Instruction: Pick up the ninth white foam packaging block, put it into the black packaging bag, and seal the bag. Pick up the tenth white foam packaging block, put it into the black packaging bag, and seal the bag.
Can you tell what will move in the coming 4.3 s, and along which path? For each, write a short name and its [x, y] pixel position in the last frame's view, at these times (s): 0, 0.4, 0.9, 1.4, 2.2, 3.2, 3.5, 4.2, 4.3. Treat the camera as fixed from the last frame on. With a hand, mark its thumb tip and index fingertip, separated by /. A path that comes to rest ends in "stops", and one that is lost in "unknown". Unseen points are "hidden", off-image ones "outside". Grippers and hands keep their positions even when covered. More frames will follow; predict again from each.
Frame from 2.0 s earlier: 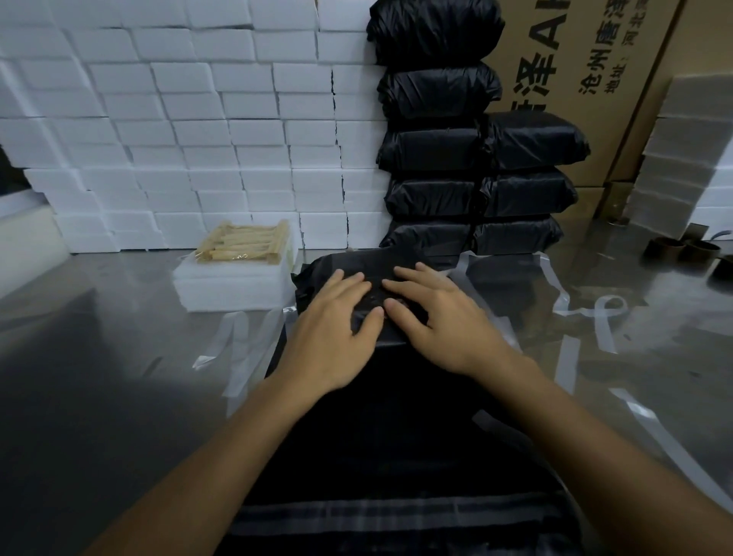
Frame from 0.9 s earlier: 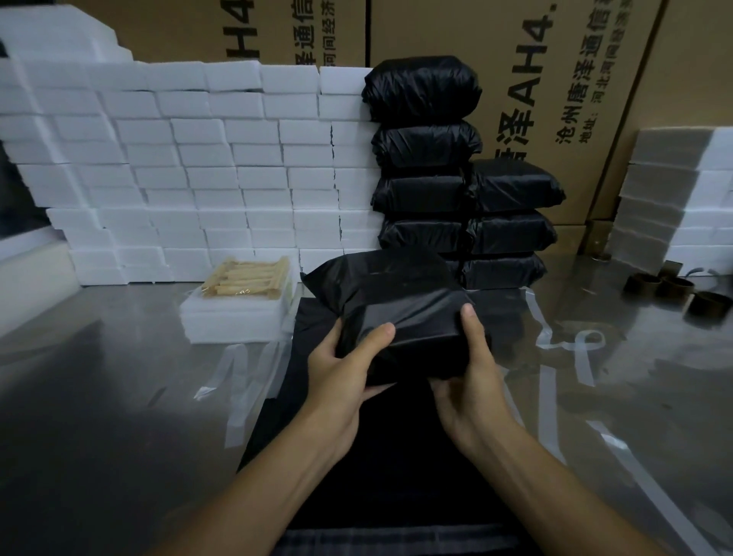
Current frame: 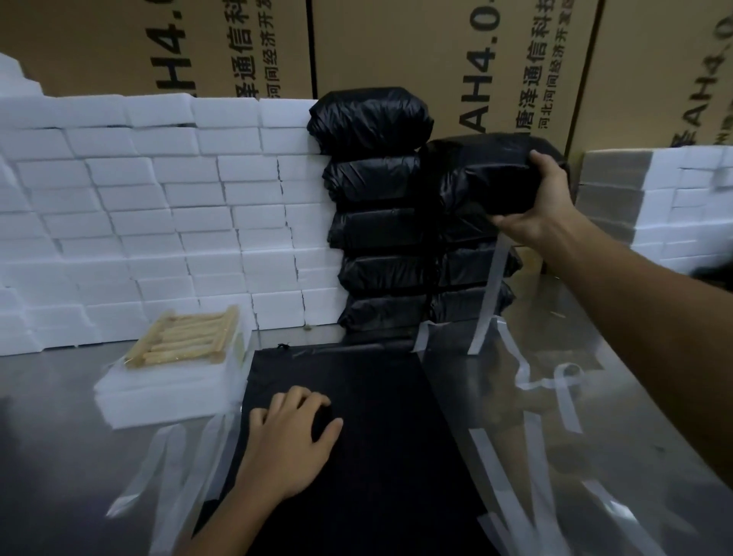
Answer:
sealed black package: [493, 175] [482, 174] [477, 168] stops
white foam block with wooden rack: [178, 367] [178, 367] [178, 367] [178, 367] [178, 367] [225, 356] [308, 327] [461, 367] [457, 371]
black plastic mailer bag: [361, 453] [361, 453] [361, 453] [361, 453] [361, 453] [361, 453] [361, 453] [361, 453] [330, 425]
left hand: [339, 413]/[333, 398] [339, 412]/[334, 394] [342, 411]/[336, 394] [338, 409]/[325, 400] [200, 356]/[182, 381] [231, 385]/[231, 382] [301, 398]/[289, 374] [389, 541]/[379, 457] outside/[373, 478]
right hand: [527, 150]/[504, 166] [523, 159]/[529, 182] [439, 196]/[462, 176] [397, 310]/[408, 288] [342, 485]/[355, 427] [351, 416]/[361, 412] [394, 367]/[401, 346] [526, 365]/[464, 366] [520, 362]/[460, 367]

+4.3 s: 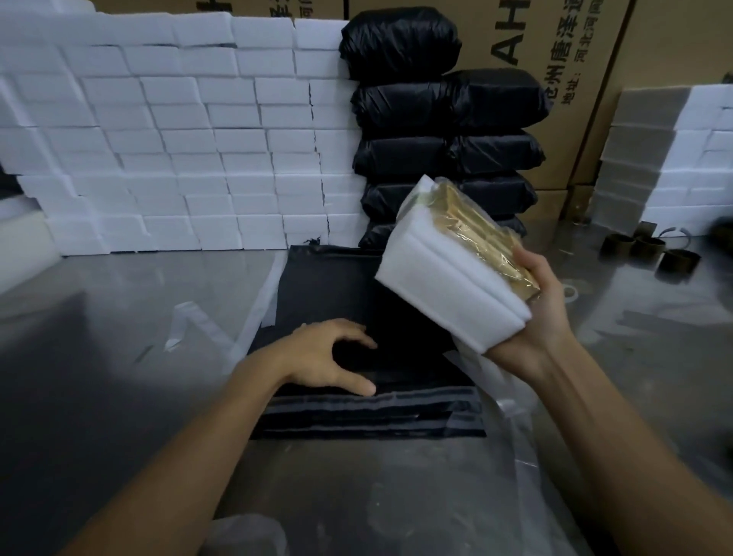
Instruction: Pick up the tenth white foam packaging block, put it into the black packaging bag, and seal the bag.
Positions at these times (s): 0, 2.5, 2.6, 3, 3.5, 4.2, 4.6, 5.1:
white foam block with wooden rack: [458, 264] hidden [427, 366] [434, 348] [409, 380] [420, 356] [412, 356] [391, 361]
black plastic mailer bag: [349, 315] hidden [293, 349] [306, 328] [305, 302] [351, 265] [359, 258] [355, 247]

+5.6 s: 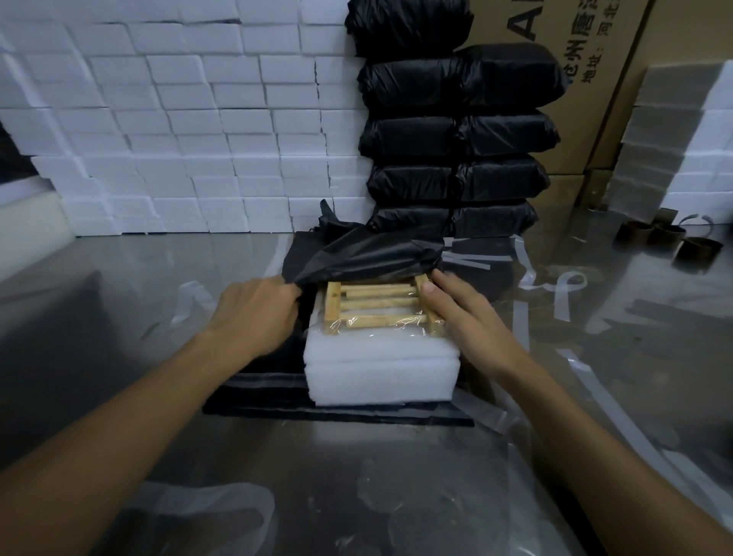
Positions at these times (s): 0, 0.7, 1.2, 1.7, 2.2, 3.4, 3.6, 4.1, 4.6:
white foam block with wooden rack: [383, 336] [372, 307] [370, 313] [356, 294] [358, 308] hidden hidden hidden hidden
black plastic mailer bag: [364, 259] [368, 259] [361, 261] [354, 260] [360, 277] [342, 275] [337, 274] [333, 279] [351, 280]
left hand: [293, 298]/[289, 299] [338, 340]/[315, 327] [357, 341]/[311, 308] [308, 308]/[283, 325] [360, 356]/[362, 355] [297, 316]/[275, 315] [278, 327]/[276, 331] [315, 329]/[298, 341] [364, 321]/[321, 245]
right hand: [420, 284]/[423, 267] [406, 338]/[416, 305] [377, 344]/[410, 299] [389, 290]/[409, 305] [414, 287]/[447, 266] [335, 310]/[335, 233] [344, 309]/[336, 241] [365, 292]/[358, 254] [404, 303]/[389, 289]

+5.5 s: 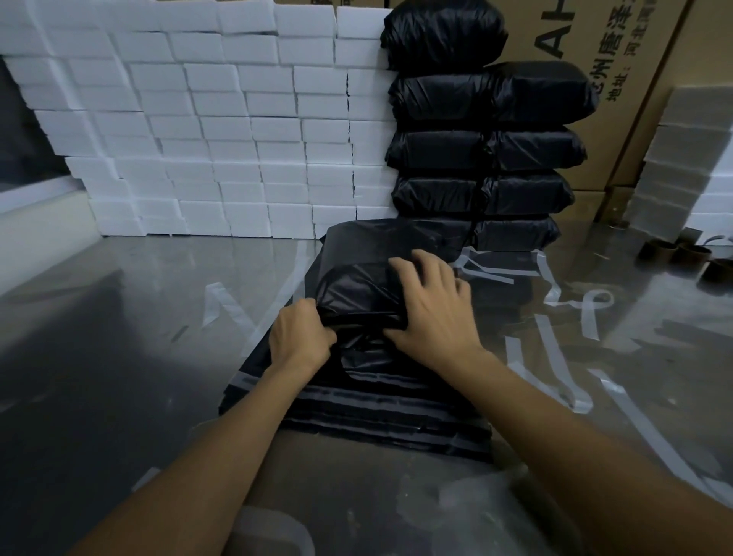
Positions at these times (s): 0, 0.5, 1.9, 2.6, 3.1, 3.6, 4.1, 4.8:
black plastic mailer bag: [384, 292] [369, 288] [386, 308] [389, 323] [392, 330] [404, 329] [397, 324] [400, 312]
left hand: [317, 332]/[314, 331] [317, 337]/[309, 337] [362, 308]/[339, 312] [370, 240]/[341, 226] [335, 244]/[333, 266] [334, 263]/[335, 277] [337, 257]/[339, 256] [385, 335]/[352, 266]
right hand: [383, 330]/[396, 259] [371, 316]/[371, 262] [402, 314]/[418, 295] [392, 240]/[412, 218] [404, 234]/[393, 250] [417, 236]/[411, 257] [412, 267]/[410, 250] [415, 316]/[433, 271]

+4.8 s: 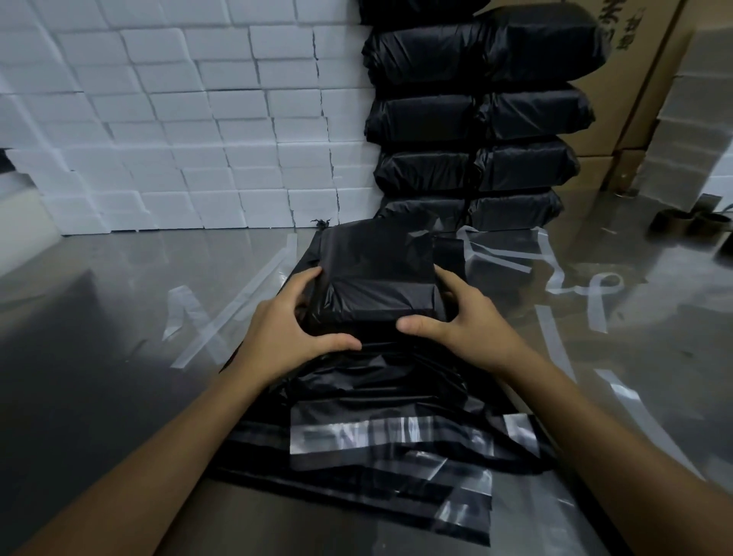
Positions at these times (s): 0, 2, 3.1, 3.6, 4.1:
black plastic mailer bag: [380, 315] [385, 277] [384, 280] stops
left hand: [363, 345]/[325, 264] [334, 321]/[329, 286] [316, 307]/[327, 297] [299, 271]/[302, 277] [309, 257]/[315, 246]
right hand: [395, 324]/[419, 264] [441, 315]/[442, 296] [446, 279]/[432, 290] [440, 285]/[422, 266] [434, 276]/[423, 260]

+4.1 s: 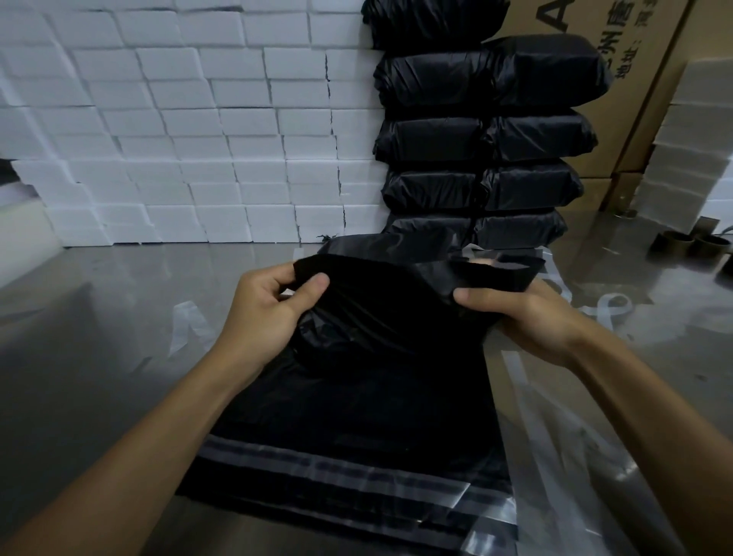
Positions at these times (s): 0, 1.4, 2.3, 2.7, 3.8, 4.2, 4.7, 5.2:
black plastic mailer bag: [395, 300] [389, 298] [395, 300] [396, 298] [406, 289] [401, 287] [410, 282] [410, 281]
translucent adhesive liner strip: hidden hidden hidden hidden [409, 298] [413, 298] [440, 303] [443, 304]
left hand: [324, 275]/[332, 265] [275, 256]/[297, 265] [291, 271]/[313, 289] [287, 250]/[296, 270] [326, 317]/[329, 285] [320, 317]/[333, 282] [316, 320]/[335, 281] [313, 322]/[340, 282]
right hand: [452, 297]/[440, 280] [504, 301]/[492, 303] [479, 258]/[486, 274] [493, 268]/[496, 272] [498, 300]/[495, 280] [409, 291]/[411, 280] [312, 292]/[314, 295] [318, 282]/[327, 280]

